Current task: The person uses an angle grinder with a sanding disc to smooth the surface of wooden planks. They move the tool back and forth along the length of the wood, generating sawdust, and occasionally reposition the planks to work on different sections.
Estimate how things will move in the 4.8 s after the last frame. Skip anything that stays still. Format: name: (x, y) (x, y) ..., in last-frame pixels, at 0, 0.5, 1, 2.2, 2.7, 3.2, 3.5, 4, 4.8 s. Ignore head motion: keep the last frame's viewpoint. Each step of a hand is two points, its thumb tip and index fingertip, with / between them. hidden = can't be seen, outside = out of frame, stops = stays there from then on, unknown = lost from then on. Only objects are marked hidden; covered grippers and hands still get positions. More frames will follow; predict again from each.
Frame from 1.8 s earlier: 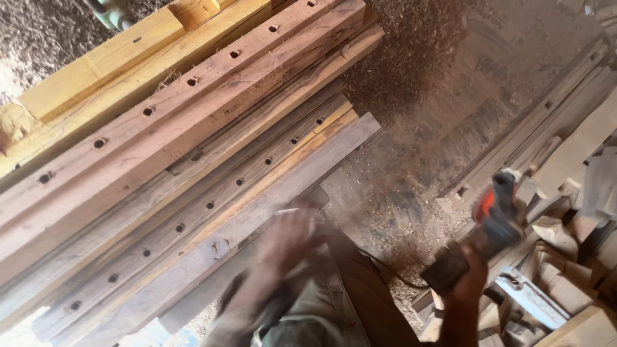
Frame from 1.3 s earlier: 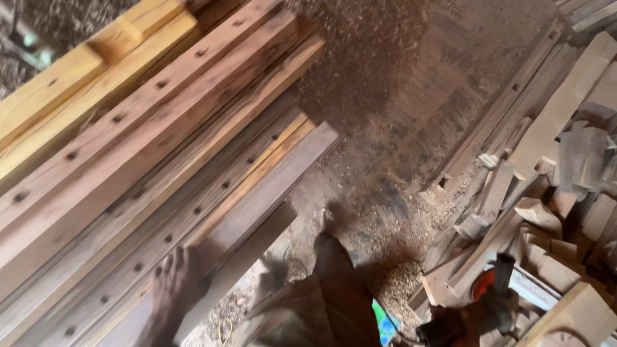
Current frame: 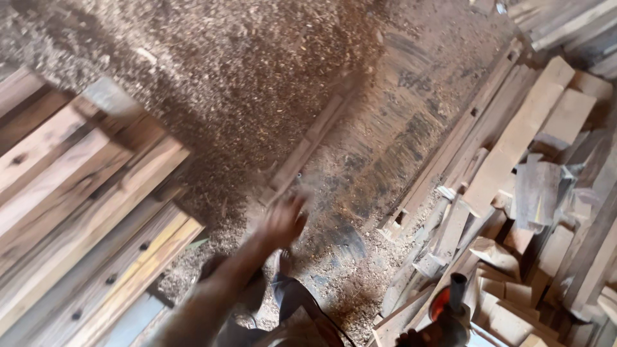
angle grinder with orange disc: (447, 322) (417, 265) (313, 242) (321, 238) (266, 274) outside outside outside outside
short grey-brown plank with mortise: (295, 164) (280, 161) (280, 161) (280, 161) (280, 161) (280, 161) (280, 161) (280, 161) hidden
brown and yellow plank with a row of holes: (104, 297) (104, 297) (104, 297) (110, 325) (96, 337) (108, 334) stops
left hand: (302, 212)/(303, 200) outside outside (120, 334)/(69, 302) (116, 339)/(74, 298) outside outside outside outside
right hand: (426, 300)/(416, 298) (393, 261)/(387, 257) (305, 262)/(306, 254) (311, 260)/(316, 247) (259, 313)/(264, 281) outside outside outside outside

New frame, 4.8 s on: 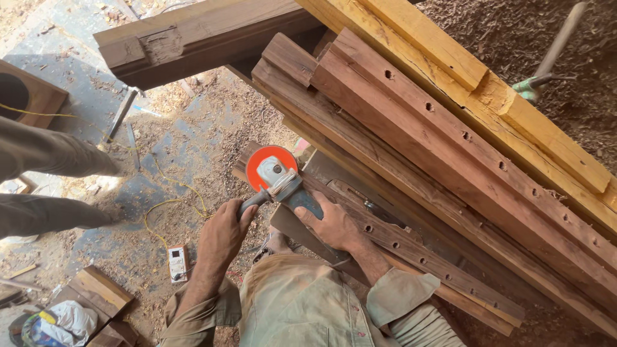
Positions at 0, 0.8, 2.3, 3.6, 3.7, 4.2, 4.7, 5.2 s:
angle grinder with orange disc: (289, 191) (309, 204) (424, 282) outside outside (489, 344) outside (483, 328)
left hand: (253, 209)/(240, 206) (276, 220)/(258, 222) (394, 285)/(376, 278) (499, 344)/(490, 324) (500, 344)/(490, 325) (469, 334)/(454, 319) outside/(503, 325) (462, 323)/(441, 305)
right hand: (297, 211)/(311, 198) (318, 227)/(326, 223) (436, 312)/(428, 305) outside outside outside outside outside/(481, 345)

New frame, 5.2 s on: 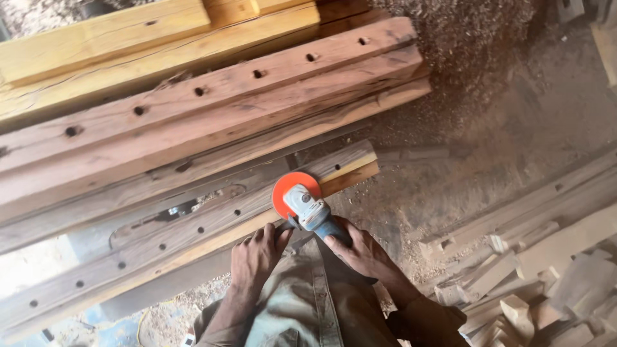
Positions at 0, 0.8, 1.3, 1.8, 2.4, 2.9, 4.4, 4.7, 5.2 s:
angle grinder with orange disc: (314, 214) (238, 228) (64, 298) (2, 334) (127, 269) (210, 241) (343, 229) (346, 217) (223, 262)
left hand: (289, 232)/(270, 233) (217, 254)/(202, 261) (70, 327)/(68, 341) outside (111, 300)/(104, 311) (180, 269)/(168, 276) (319, 241)/(304, 237) (320, 235)/(302, 232) (210, 290)/(197, 291)
right hand: (332, 238)/(330, 224) (256, 250)/(267, 234) (65, 321)/(98, 289) outside/(35, 312) (134, 293)/(167, 271) (228, 262)/(249, 250) (357, 251)/(355, 241) (360, 242)/(357, 231) (239, 285)/(246, 257)

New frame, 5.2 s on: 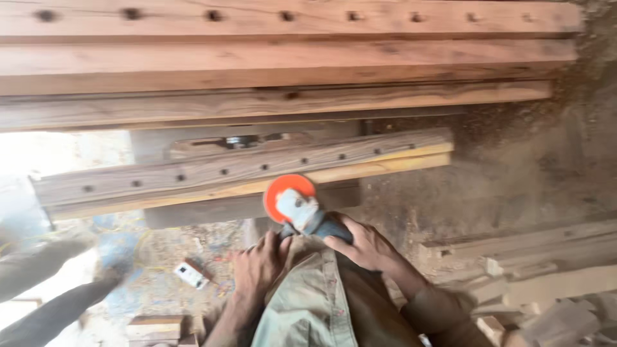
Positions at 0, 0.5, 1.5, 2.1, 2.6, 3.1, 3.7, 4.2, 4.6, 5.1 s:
angle grinder with orange disc: (308, 218) (113, 241) (111, 242) (253, 225) (344, 211) (431, 202) (468, 240) (455, 254) (453, 255) (458, 257)
brown and yellow plank with a row of holes: (249, 175) (249, 175) (249, 175) (249, 175) (249, 175) (249, 175) (249, 175) (244, 174) (247, 161) (242, 160)
left hand: (288, 242)/(272, 239) (109, 271)/(99, 288) (107, 273)/(97, 287) (235, 249)/(222, 254) (318, 225)/(301, 224) (404, 204)/(382, 197) (338, 200)/(329, 169) (295, 192)/(304, 148) (293, 171)/(292, 143) (287, 176)/(281, 142)
right hand: (328, 242)/(330, 219) (118, 263)/(139, 231) (116, 267)/(142, 235) (268, 249)/(278, 225) (357, 237)/(360, 216) (438, 226)/(424, 224) (460, 257)/(454, 254) (445, 268)/(440, 264) (441, 272)/(436, 270) (440, 278)/(440, 274)

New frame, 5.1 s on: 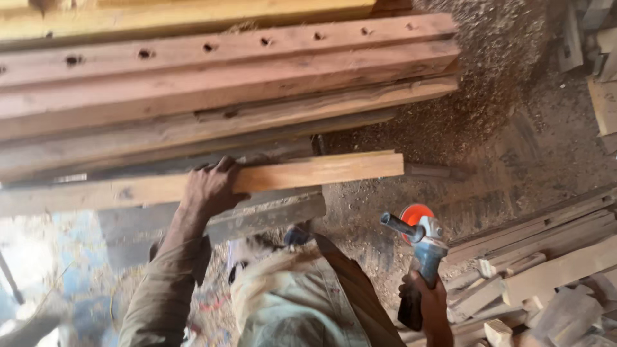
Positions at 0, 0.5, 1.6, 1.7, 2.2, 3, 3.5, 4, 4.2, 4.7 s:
angle grinder with orange disc: (427, 251) (319, 214) outside (4, 223) (70, 213) (223, 200) (311, 191) (384, 193) (397, 183) (355, 189)
left hand: (245, 194)/(236, 163) (182, 234)/(190, 232) outside outside (43, 252)/(33, 266) (190, 228)/(173, 237) (278, 210)/(258, 214) (349, 201)/(328, 195) (359, 191)/(335, 191) (321, 212)/(303, 218)
right hand: (412, 274)/(413, 270) (323, 259)/(327, 230) outside/(49, 210) (5, 235)/(60, 216) (77, 229)/(120, 218) (238, 219)/(255, 203) (330, 210)/(330, 200) (401, 214)/(388, 209) (412, 203)/(401, 201) (383, 201)/(369, 197)

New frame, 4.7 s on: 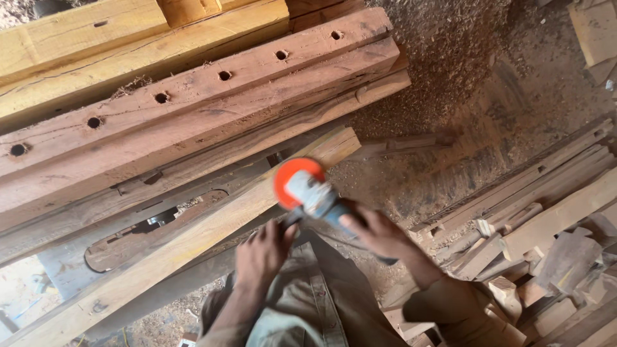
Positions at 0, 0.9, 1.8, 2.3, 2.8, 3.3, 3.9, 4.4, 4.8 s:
angle grinder with orange disc: (321, 201) (292, 209) outside (108, 298) (216, 259) (315, 209) (378, 173) (289, 207) (310, 192)
left hand: (290, 229)/(274, 236) (265, 236)/(246, 242) outside (112, 333)/outside (195, 295)/(179, 302) (281, 234)/(261, 234) (347, 180)/(325, 170) (263, 236)/(245, 240) (284, 219)/(265, 220)
right hand: (346, 218)/(336, 207) (316, 227)/(315, 211) outside/(22, 333) (109, 321)/(135, 281) (233, 280)/(245, 251) (337, 233)/(335, 220) (396, 191)/(383, 190) (314, 222)/(311, 210) (337, 211)/(333, 209)

